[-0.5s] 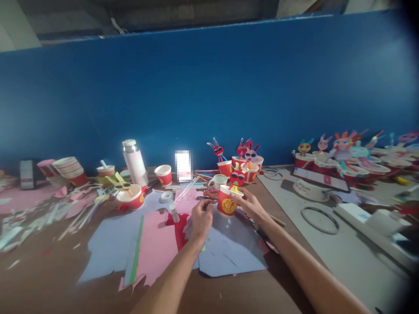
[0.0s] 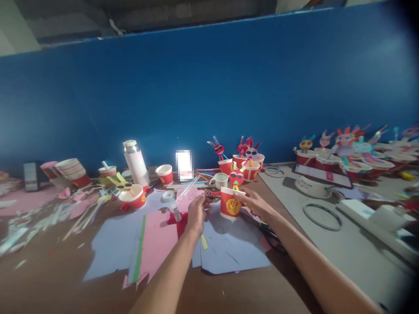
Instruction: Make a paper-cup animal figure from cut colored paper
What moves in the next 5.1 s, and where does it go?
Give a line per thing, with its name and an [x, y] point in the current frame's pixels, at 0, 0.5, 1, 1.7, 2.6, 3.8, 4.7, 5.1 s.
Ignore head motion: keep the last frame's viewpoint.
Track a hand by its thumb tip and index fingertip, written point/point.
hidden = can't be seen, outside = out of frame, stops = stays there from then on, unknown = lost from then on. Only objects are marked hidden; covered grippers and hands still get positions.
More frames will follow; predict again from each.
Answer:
red paper cup with red-faced, yellow-eared bunny: [230, 201] [230, 205] [229, 205] [229, 205] [229, 201] [210, 192] stops
left hand: [204, 194]/[208, 197] [208, 196]/[209, 197] [209, 197]/[209, 199] [203, 193]/[208, 199] [198, 191]/[210, 198] [215, 199]/[208, 193] stops
right hand: [234, 193]/[230, 192] [233, 197]/[230, 195] [232, 198]/[230, 194] [232, 197]/[230, 193] [234, 195]/[230, 191] [239, 193]/[234, 196] [235, 197]/[235, 205] [233, 198]/[235, 206]

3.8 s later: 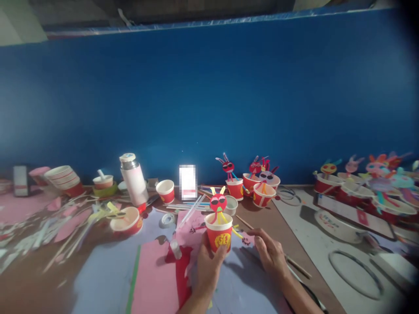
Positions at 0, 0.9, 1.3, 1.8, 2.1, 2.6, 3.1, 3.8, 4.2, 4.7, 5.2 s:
red paper cup with red-faced, yellow-eared bunny: [219, 231] [218, 233] [220, 231] [222, 234] [226, 236] [235, 240] [237, 238] [260, 217] [255, 205] [252, 204] [252, 202]
left hand: [226, 244]/[216, 230] [221, 242]/[220, 235] [224, 241]/[221, 234] [226, 244]/[223, 235] [230, 246]/[229, 238] [237, 251]/[234, 240] [240, 251]/[233, 238] [237, 252]/[228, 233] [236, 250]/[231, 240] [234, 250]/[233, 244] [233, 251]/[233, 244]
right hand: [254, 237]/[247, 237] [249, 240]/[248, 247] [246, 239]/[247, 248] [245, 241]/[247, 251] [250, 234]/[248, 243] [263, 229]/[252, 230] [241, 248]/[245, 217] [260, 220]/[266, 198] [254, 207]/[261, 191] [252, 204]/[260, 191] [255, 206]/[261, 193]

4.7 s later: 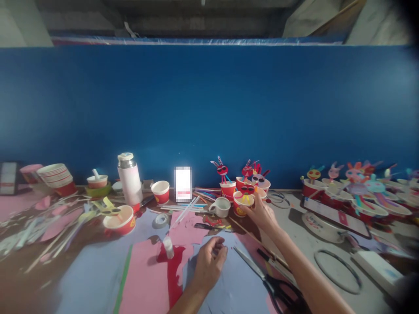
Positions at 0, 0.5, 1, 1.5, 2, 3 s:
left hand: [226, 247]/[225, 242] [225, 247]/[225, 242] [224, 248]/[225, 243] [220, 251]/[228, 247] [220, 251]/[229, 251] [217, 250]/[224, 241]
right hand: [244, 205]/[252, 192] [247, 207]/[252, 195] [251, 210]/[255, 199] [224, 248]/[221, 248] [227, 253]/[221, 250] [225, 259]/[217, 251]

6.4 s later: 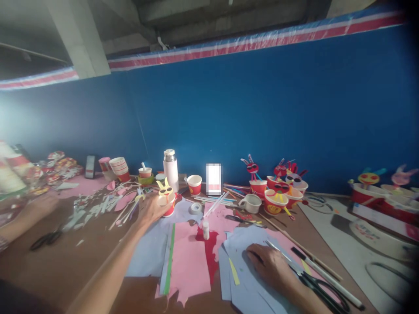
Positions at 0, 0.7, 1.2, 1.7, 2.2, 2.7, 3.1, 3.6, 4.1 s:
red paper cup with yellow bunny in sunglasses: hidden [232, 241] [262, 251] [333, 217] [312, 213] [307, 211] stops
right hand: [251, 253]/[246, 255] [250, 272]/[248, 226] [267, 268]/[274, 234] [333, 223]/[336, 215] [315, 219]/[317, 211] [311, 218]/[313, 210] [324, 225]/[330, 216] [300, 225]/[296, 226] [252, 207]/[252, 201]

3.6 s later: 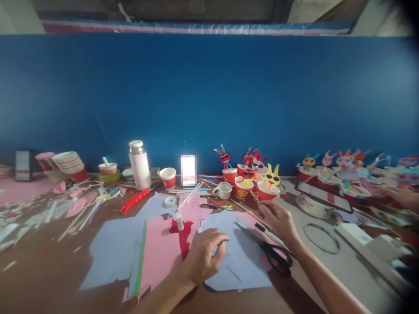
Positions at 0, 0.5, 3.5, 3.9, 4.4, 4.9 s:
small white mug: [224, 190] [223, 191] [149, 206] stops
pale pink thermos flask: [139, 166] [139, 166] [94, 199] [108, 232] [107, 244] [89, 215]
left hand: [224, 243]/[232, 244] [178, 218]/[184, 217] [115, 198]/[92, 177] [122, 236]/[104, 209] [127, 245]/[123, 213] [124, 215]/[121, 197]
right hand: [261, 206]/[258, 207] [223, 195]/[224, 190] [189, 269]/[183, 248] [137, 260]/[149, 205] [126, 252]/[133, 215] [190, 228]/[186, 218]

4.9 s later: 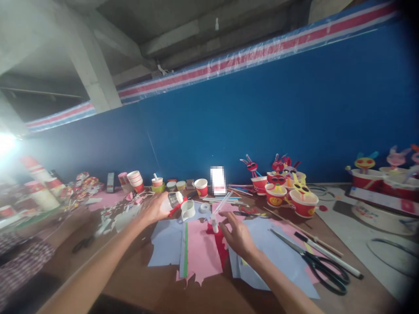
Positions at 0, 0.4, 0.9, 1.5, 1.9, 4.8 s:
pale pink thermos flask: [155, 208] [151, 206] [152, 201] [154, 196] [156, 192] hidden
right hand: [224, 223]/[220, 215] [226, 234]/[220, 231] [225, 236]/[222, 240] [224, 237]/[223, 242] [222, 238]/[223, 242] [222, 247]/[223, 253]

